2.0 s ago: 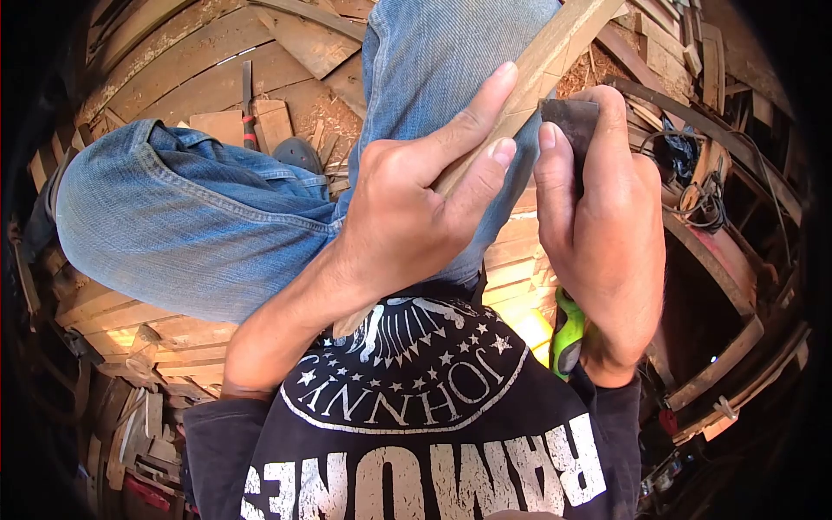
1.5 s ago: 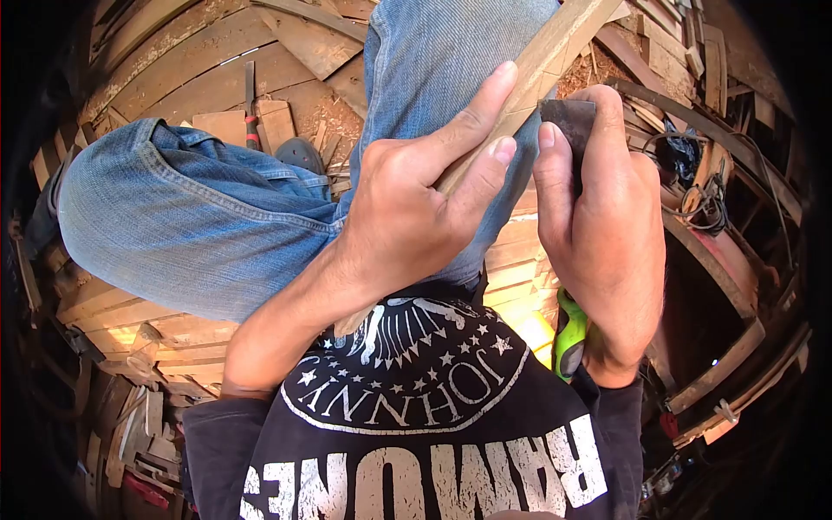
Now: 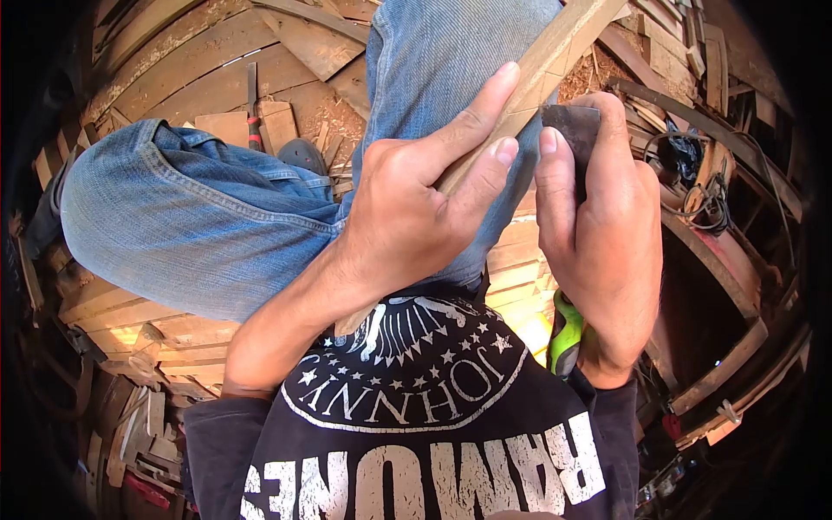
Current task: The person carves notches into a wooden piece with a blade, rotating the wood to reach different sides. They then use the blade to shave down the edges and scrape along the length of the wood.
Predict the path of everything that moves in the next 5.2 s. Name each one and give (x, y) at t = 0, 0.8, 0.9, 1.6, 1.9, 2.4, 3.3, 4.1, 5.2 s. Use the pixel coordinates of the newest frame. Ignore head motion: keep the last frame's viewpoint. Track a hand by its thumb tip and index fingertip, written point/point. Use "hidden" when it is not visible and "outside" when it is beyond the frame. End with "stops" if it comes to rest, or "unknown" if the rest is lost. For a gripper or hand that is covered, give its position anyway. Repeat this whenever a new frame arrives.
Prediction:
long curved wooden strip: (519, 108) (523, 111) (523, 111) (522, 112) (512, 72) (490, 35) outside (234, 111) (388, 87)
wide steel blade with green handle: (578, 146) (584, 143) (582, 141) (575, 142) (631, 133) (649, 65) (511, 262) (641, 79) (485, 139)
left hand: (495, 149)/(501, 74) (496, 153)/(503, 77) (496, 153)/(503, 77) (505, 154)/(507, 77) (489, 149)/(472, 58) (490, 137)/(451, 23) (581, 21)/outside (77, 177)/(74, 186) (344, 125)/(365, 89)
right hand: (551, 135)/(564, 112) (552, 130)/(566, 109) (552, 127)/(569, 108) (557, 144)/(568, 124) (575, 104)/(614, 79) (597, 22)/(653, 21) (445, 276)/(482, 236) (635, 119)/(618, 99) (436, 137)/(457, 107)

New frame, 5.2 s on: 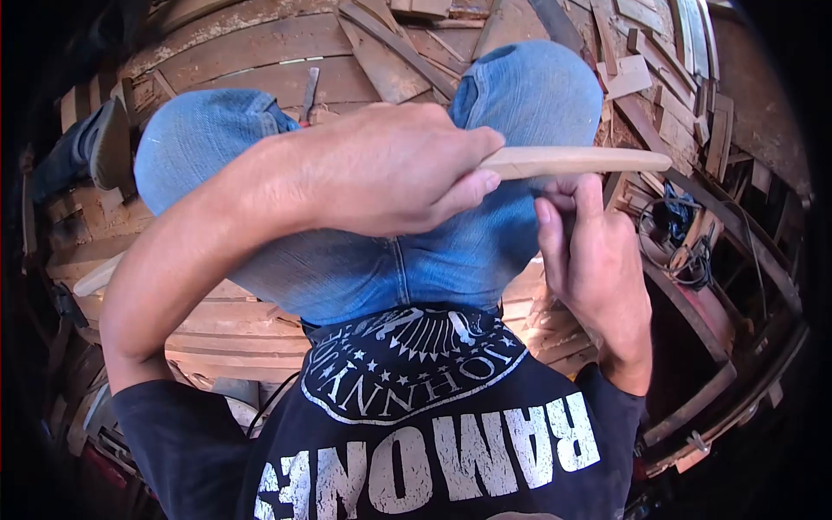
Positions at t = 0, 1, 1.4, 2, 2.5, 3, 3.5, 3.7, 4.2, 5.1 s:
long curved wooden strip: (514, 162) (505, 161) (502, 164) (501, 168) (501, 175) (506, 175) stops
wide steel blade with green handle: (567, 214) (543, 180) (543, 183) (541, 188) (544, 192) stops
left hand: (485, 182)/(488, 153) (482, 172)/(506, 144) (481, 176)/(484, 167) (481, 179)/(475, 178) (484, 184)/(481, 183) (489, 182)/(524, 154) (490, 183)/(525, 155) (489, 188)/(477, 184) (490, 187)/(520, 157) (493, 187)/(526, 157)
right hand: (537, 205)/(555, 190) (529, 190)/(533, 169) (530, 191)/(533, 171) (527, 191)/(531, 169) (532, 197)/(536, 178) (533, 195)/(535, 176) (527, 194)/(533, 171) (529, 196)/(534, 172) (533, 199)/(538, 179) (533, 203)/(539, 181)

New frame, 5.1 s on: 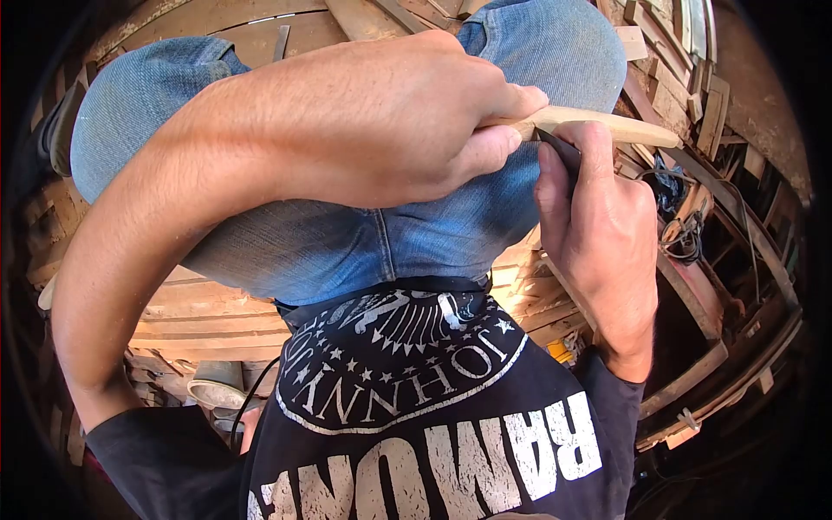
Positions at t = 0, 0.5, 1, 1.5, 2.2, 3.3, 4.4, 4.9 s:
long curved wooden strip: (524, 127) (525, 129) (529, 133) (530, 131) (525, 141) (521, 143) (526, 147) (528, 151)
wide steel blade with green handle: (567, 153) (567, 160) (589, 179) (612, 171) (569, 189) (549, 200) stops
left hand: (506, 138)/(542, 107) (503, 141)/(541, 107) (503, 148)/(541, 104) (499, 142)/(539, 98) (486, 152)/(540, 107) (480, 155)/(531, 104) (465, 165)/(516, 114) (465, 168)/(515, 118)
right hand: (547, 163)/(557, 136) (553, 169)/(562, 148) (555, 169)/(574, 158) (562, 138)/(604, 129) (542, 172)/(558, 155) (521, 211)/(509, 199) (524, 200)/(528, 203) (530, 211)/(529, 205)

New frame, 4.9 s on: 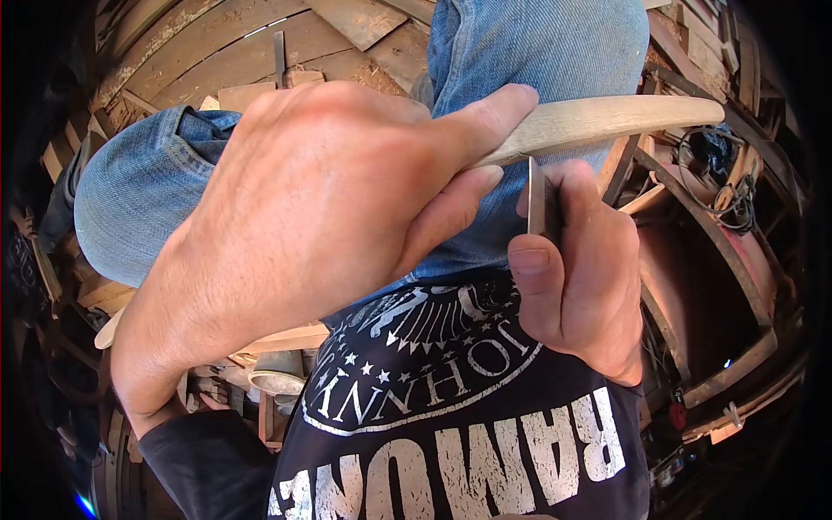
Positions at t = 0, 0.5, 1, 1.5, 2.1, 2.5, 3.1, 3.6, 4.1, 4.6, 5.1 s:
long curved wooden strip: (517, 142) (516, 144) (518, 144) (521, 149) (521, 155) (522, 156) (524, 157) (522, 154) (518, 156) (514, 160) (518, 163)
wide steel blade with green handle: (541, 205) (532, 205) (550, 189) (538, 210) (551, 226) (535, 218) (540, 217) (538, 212) (545, 207) (552, 226) (543, 226)
left hand: (439, 176)/(496, 101) (442, 182)/(497, 100) (447, 180)/(506, 102) (448, 186)/(505, 106) (459, 185)/(523, 109) unknown
right hand: (505, 235)/(532, 206) (492, 240)/(523, 201) (520, 200)/(543, 200) (498, 236)/(525, 200) (522, 246)/(540, 228) (502, 240)/(523, 207) (506, 240)/(523, 198) (504, 233)/(528, 191) (517, 219)/(537, 191) (549, 240)/(539, 237) (526, 244)/(518, 236)

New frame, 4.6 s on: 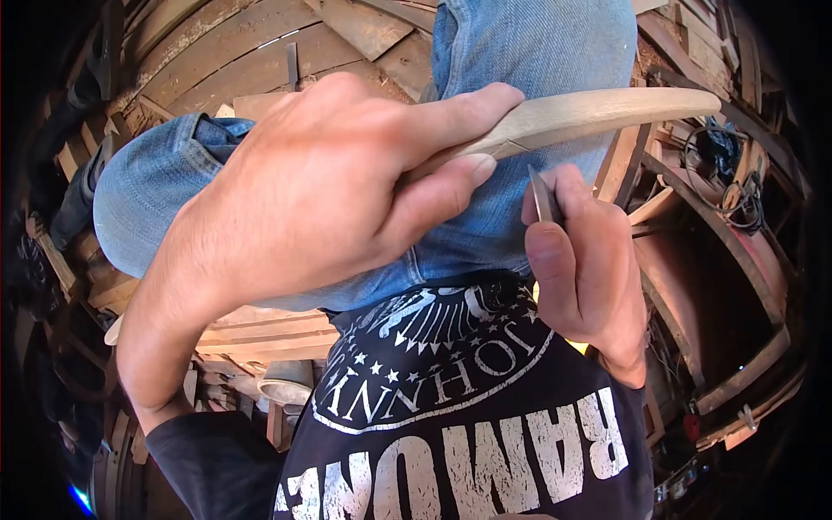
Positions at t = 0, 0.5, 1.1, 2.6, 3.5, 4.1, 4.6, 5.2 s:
wide steel blade with green handle: (545, 201) (533, 197) (526, 187) (553, 201) (535, 198) (528, 192) (565, 176) (593, 172)
left hand: (458, 161)/(505, 94) (450, 170)/(498, 102) (450, 171)/(498, 97) (473, 165)/(512, 104) (469, 176)/(518, 113) (457, 173)/(510, 111) (468, 157)/(509, 88) (460, 200)/(492, 117)
right hand: (538, 209)/(535, 218) (513, 207)/(512, 213) (499, 205)/(505, 170) (544, 220)/(538, 225) (515, 212)/(518, 213) (502, 222)/(515, 159) (537, 202)/(555, 186) (535, 225)/(558, 206)

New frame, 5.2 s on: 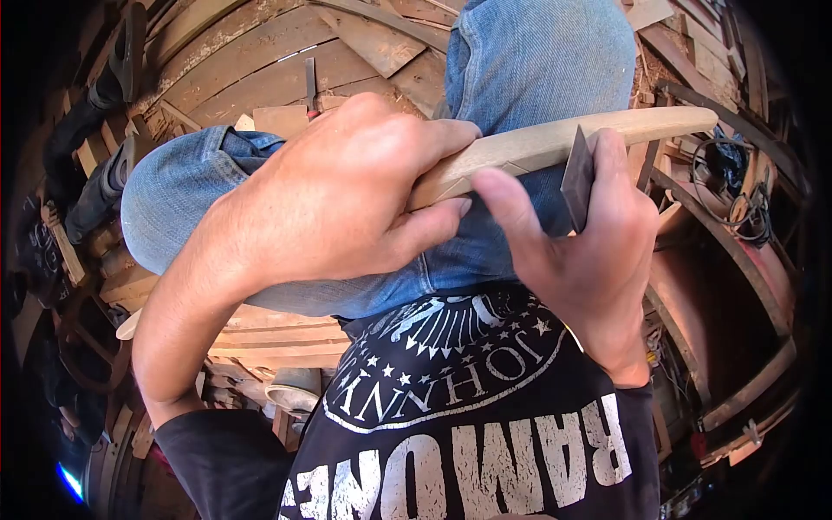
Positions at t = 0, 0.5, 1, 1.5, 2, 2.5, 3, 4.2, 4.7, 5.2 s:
long curved wooden strip: (484, 159) (454, 119) (476, 72) (483, 82) (480, 92) (483, 100) (480, 97) (474, 64) (495, 68) (508, 70)
wide steel blade with green handle: (577, 182) (526, 206) (513, 146) (529, 135) (536, 134) (542, 144) (532, 156) (702, 111) (526, 131) (540, 127)
left hand: (457, 210)/(487, 134) (480, 151)/(464, 96) (465, 88)/(464, 69) (479, 97)/(479, 65) (490, 104)/(481, 90) (491, 105)/(488, 89) (487, 105)/(484, 91) (437, 58)/(490, 75) (470, 50)/(475, 139) (487, 53)/(502, 140)
right hand: (518, 229)/(548, 216) (510, 203)/(512, 193) (528, 110)/(480, 150) (578, 73)/(491, 145) (584, 72)/(506, 155) (591, 84)/(516, 162) (581, 99)/(507, 173) (625, 37)/(632, 84) (586, 86)/(485, 144) (592, 72)/(504, 142)

